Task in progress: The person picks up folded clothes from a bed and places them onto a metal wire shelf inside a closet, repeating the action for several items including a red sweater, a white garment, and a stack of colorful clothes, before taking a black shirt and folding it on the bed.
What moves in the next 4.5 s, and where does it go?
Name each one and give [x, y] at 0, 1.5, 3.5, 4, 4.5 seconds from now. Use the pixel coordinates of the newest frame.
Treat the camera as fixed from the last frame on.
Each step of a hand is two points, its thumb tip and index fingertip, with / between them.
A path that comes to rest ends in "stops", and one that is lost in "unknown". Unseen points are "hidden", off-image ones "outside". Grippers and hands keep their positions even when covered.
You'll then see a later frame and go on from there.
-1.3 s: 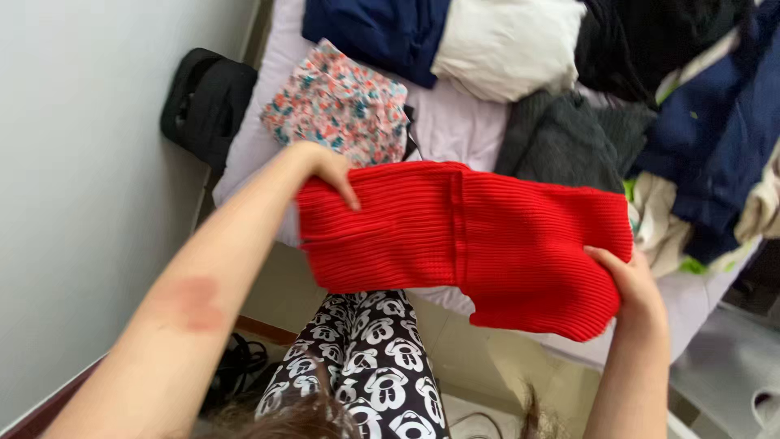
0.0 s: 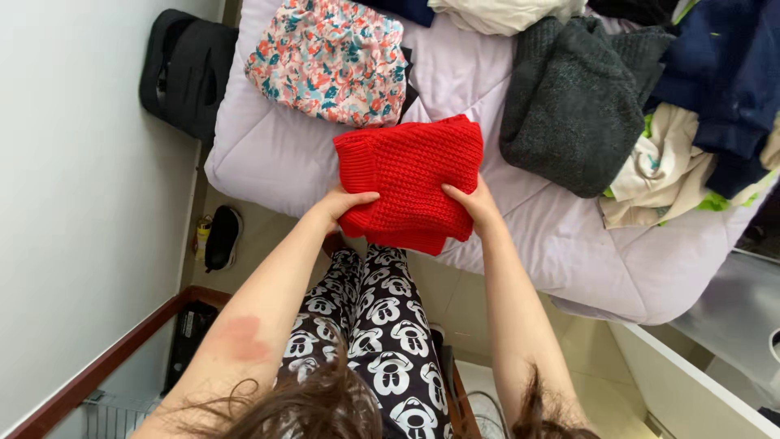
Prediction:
red knit sweater: [408, 183] [569, 110] outside outside outside
dark gray sweater: [579, 104] [594, 40] hidden outside outside
left hand: [390, 199]/[370, 179] [532, 93]/[510, 97] outside outside outside
right hand: [433, 183]/[454, 160] [613, 105]/[608, 111] outside unknown

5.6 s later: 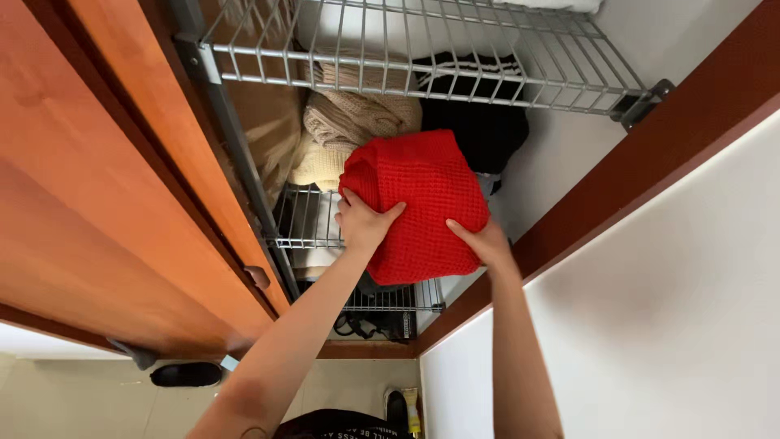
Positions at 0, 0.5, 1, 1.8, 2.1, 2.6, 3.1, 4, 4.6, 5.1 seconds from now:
red knit sweater: [417, 205] [423, 191] [419, 182] [402, 68] [366, 69] [351, 63] [352, 70] [356, 81] stops
dark gray sweater: [384, 285] [384, 285] [384, 285] [384, 285] [384, 285] [384, 285] [384, 285] [384, 285] [384, 285] [362, 235]
left hand: [411, 204]/[346, 190] [407, 173]/[376, 169] [399, 167]/[379, 165] [361, 49]/[365, 62] [335, 52]/[326, 63] [372, 70]/[365, 52] [369, 83]/[364, 61] [363, 133]/[374, 84] [382, 174]/[355, 126] [380, 223]/[353, 221]
right hand: [433, 214]/[472, 202] [456, 179]/[469, 191] [448, 164]/[464, 174] [429, 37]/[444, 49] [394, 46]/[416, 61] [381, 51]/[384, 37] [382, 85]/[391, 59] [399, 90]/[409, 72] [407, 121]/[432, 87] [437, 216]/[461, 208]

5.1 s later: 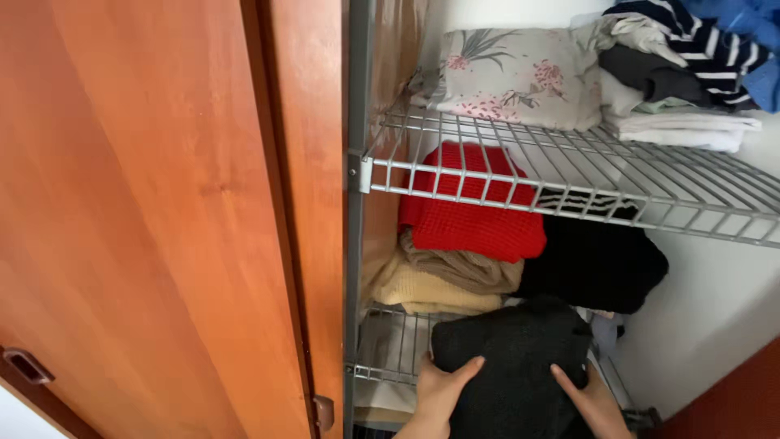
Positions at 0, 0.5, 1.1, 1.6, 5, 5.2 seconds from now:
dark gray sweater: [512, 372] [534, 394] [604, 251] [581, 236] hidden hidden
left hand: [483, 357]/[442, 351] [496, 360]/[480, 357] [575, 177]/[570, 196] [553, 173]/[534, 172] outside outside
right hand: [552, 357]/[575, 351] [582, 374]/[589, 385] [655, 202]/[662, 225] [623, 184]/[658, 186] outside outside

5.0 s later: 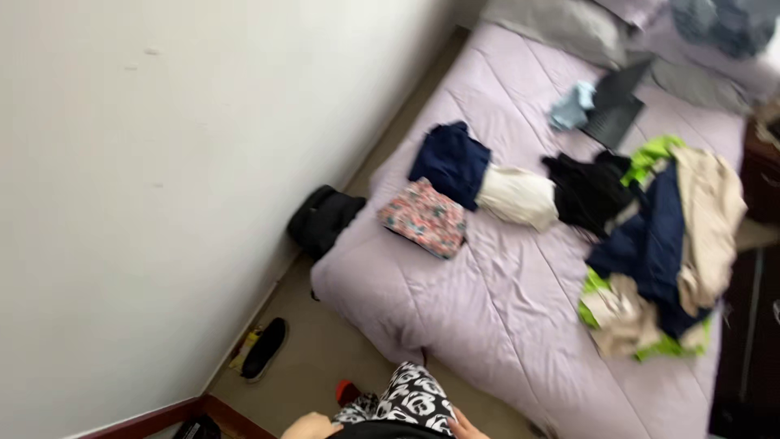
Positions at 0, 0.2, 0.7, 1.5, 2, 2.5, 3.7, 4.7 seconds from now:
folded white garment: [518, 196] [518, 196] [518, 196] [516, 188] [524, 188] [530, 157] outside hidden
left hand: [350, 423]/outside [362, 410]/[341, 414] [459, 274]/[454, 269] [501, 183]/[476, 201] [514, 178]/[486, 187] [477, 163]/[469, 165] unknown
right hand: [447, 415]/[451, 402] [468, 411]/[473, 404] [518, 343]/[522, 340] [528, 195]/[534, 212] [538, 212]/[527, 215] [550, 176]/[541, 175] outside unknown

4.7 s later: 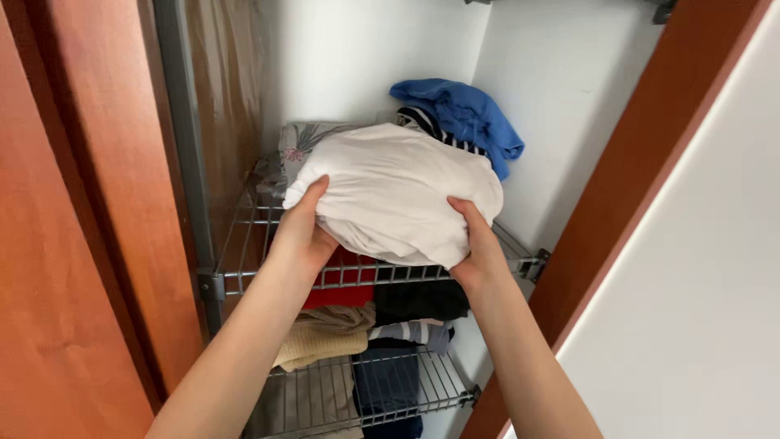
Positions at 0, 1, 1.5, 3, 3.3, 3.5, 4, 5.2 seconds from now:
folded white garment: [396, 193] [457, 213] [448, 216] hidden hidden hidden hidden hidden
left hand: [331, 167]/[329, 180] [432, 221]/[416, 198] [451, 251]/[441, 198] outside outside outside unknown
right hand: [445, 191]/[443, 202] [500, 196]/[522, 210] [449, 205]/[455, 187] unknown

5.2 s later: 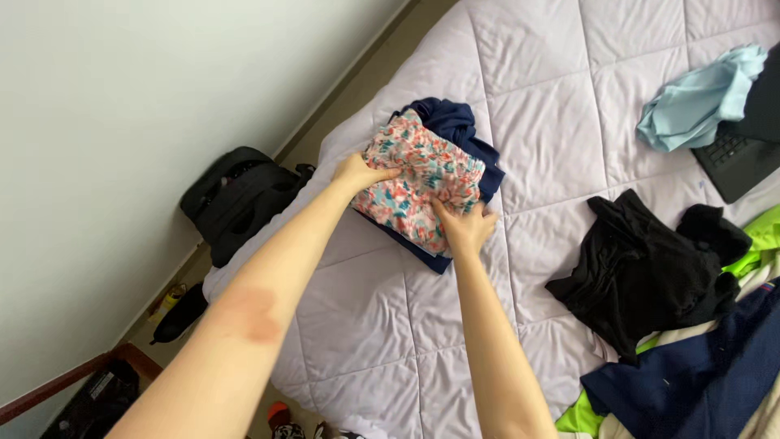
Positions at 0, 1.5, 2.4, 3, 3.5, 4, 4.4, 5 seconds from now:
stack of folded shorts, floral on top: [420, 180] outside hidden hidden hidden hidden hidden hidden
folded navy garment: [453, 146] outside hidden hidden hidden hidden hidden hidden
left hand: [404, 174]/[373, 162] outside unknown
right hand: [431, 202]/[474, 203] outside unknown

